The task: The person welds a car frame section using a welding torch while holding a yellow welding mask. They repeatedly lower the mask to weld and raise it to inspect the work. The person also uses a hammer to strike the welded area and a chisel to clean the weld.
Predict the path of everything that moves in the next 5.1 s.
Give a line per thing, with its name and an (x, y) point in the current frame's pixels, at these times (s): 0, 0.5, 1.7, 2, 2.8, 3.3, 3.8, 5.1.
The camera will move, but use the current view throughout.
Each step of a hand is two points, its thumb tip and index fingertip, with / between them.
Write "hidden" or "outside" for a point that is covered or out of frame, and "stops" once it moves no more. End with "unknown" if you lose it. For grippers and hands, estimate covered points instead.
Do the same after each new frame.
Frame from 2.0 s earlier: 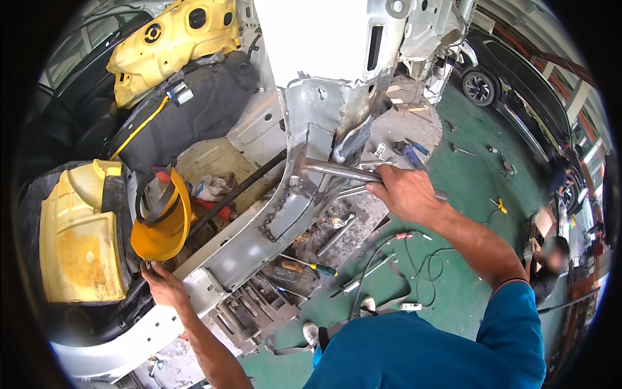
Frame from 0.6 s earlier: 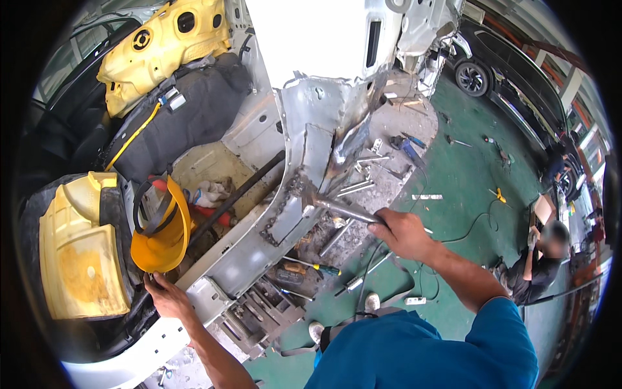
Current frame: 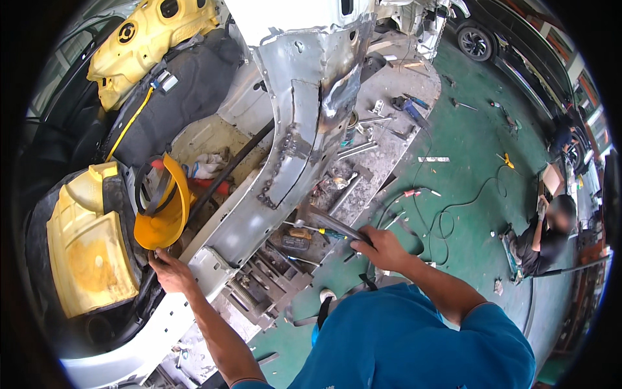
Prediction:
metal hammer: (330, 223) (349, 232) (266, 225) (295, 217) (271, 239) (276, 227) (274, 232) (244, 258)
right hand: (354, 244)/(359, 237) (353, 251)/(359, 243) (290, 256)/(295, 251) (300, 244)/(304, 243) (292, 259)/(298, 258) (293, 247)/(300, 247) (299, 251)/(303, 248) (286, 268)/(298, 253)

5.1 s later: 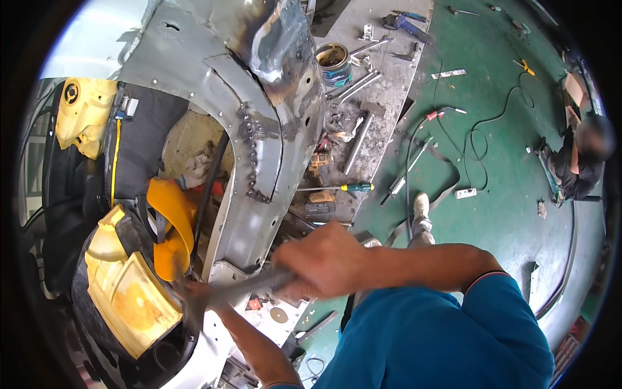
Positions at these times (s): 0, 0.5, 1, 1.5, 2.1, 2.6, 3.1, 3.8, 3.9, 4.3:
metal hammer: (239, 289) (279, 226) (286, 208) (291, 206) (302, 187) (314, 180) (368, 194) (328, 165) (328, 162) (314, 167)
right hand: (288, 286)/(299, 261) (302, 251)/(317, 235) (303, 228)/(323, 220) (311, 227)/(328, 216) (323, 206)/(330, 201) (335, 193)/(349, 181) (314, 221)/(324, 199) (336, 188)/(354, 185) (338, 190)/(353, 184) (324, 193)/(343, 188)

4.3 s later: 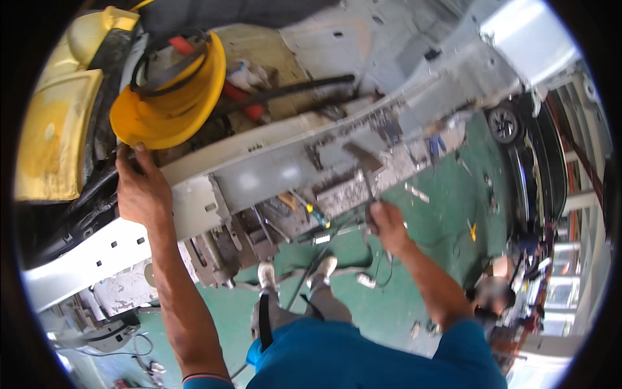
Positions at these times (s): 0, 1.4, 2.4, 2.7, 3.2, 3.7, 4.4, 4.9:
metal hammer: (368, 180) (377, 183) (392, 182) (371, 180) (373, 180) (332, 193) (320, 242) (321, 276)
left hand: (137, 142)/(123, 146) (145, 143)/(130, 145) (141, 142)/(126, 146) (140, 141)/(126, 144) (141, 144)/(127, 145) (134, 144)/(123, 149) (123, 144)/(112, 150) (124, 145)/(113, 148)
right hand: (366, 204)/(367, 211) (370, 194)/(379, 195) (379, 194)/(382, 182) (374, 196)/(376, 183) (369, 190)/(372, 178) (346, 214)/(347, 221) (359, 250)/(356, 229) (357, 253)/(357, 234)

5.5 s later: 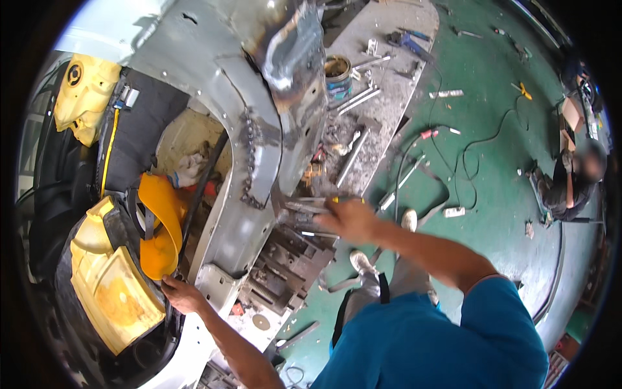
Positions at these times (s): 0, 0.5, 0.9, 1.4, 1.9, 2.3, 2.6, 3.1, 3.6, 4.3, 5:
metal hammer: (301, 206) (298, 210) (286, 287) (283, 226) (266, 285) (293, 237) (280, 241) (289, 274) (291, 218) (287, 221) (284, 218)
right hand: (302, 248)/(314, 234) (303, 222)/(321, 221) (299, 287)/(303, 264) (300, 241)/(314, 227) (299, 269)/(312, 248) (305, 252)/(319, 234) (304, 254)/(317, 238) (297, 276)/(311, 252) (305, 238)/(325, 228) (299, 249)/(319, 236) (300, 234)/(320, 225)

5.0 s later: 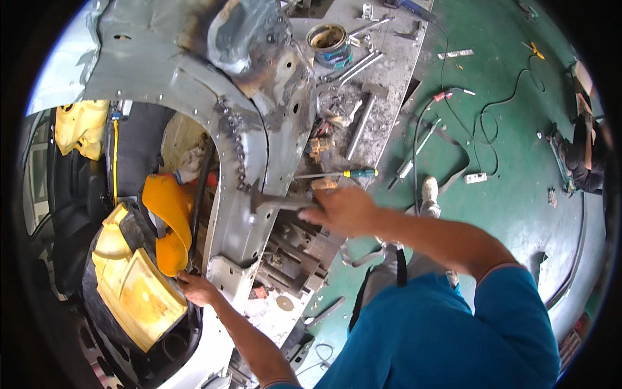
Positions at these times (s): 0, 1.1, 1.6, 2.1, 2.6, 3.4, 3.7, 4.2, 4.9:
metal hammer: (284, 202) (290, 198) (298, 145) (290, 146) (275, 102) (264, 83) (237, 104) (277, 92) (281, 110)
right hand: (301, 218)/(324, 205) (304, 231)/(324, 212) (327, 163)/(323, 139) (318, 152)/(317, 132) (301, 162)/(301, 139) (303, 149)/(306, 125) (294, 154)/(295, 128) (294, 151)/(293, 128) (316, 131)/(322, 110)

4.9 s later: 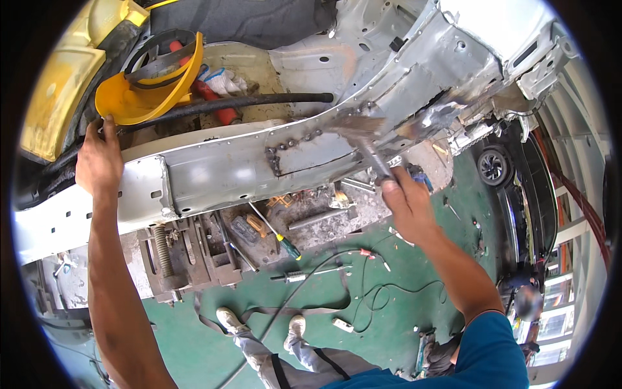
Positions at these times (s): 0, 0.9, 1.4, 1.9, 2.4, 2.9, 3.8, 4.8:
metal hammer: (371, 156) (338, 193) (284, 253) (296, 241) (311, 222) (311, 207) (307, 192) (312, 184)
right hand: (379, 191)/(385, 185) (340, 220)/(341, 224) (338, 256)/(336, 242) (327, 244)/(329, 237) (320, 269)/(315, 256) (306, 236)/(307, 243) (317, 225)/(304, 238) (316, 218)/(317, 226)

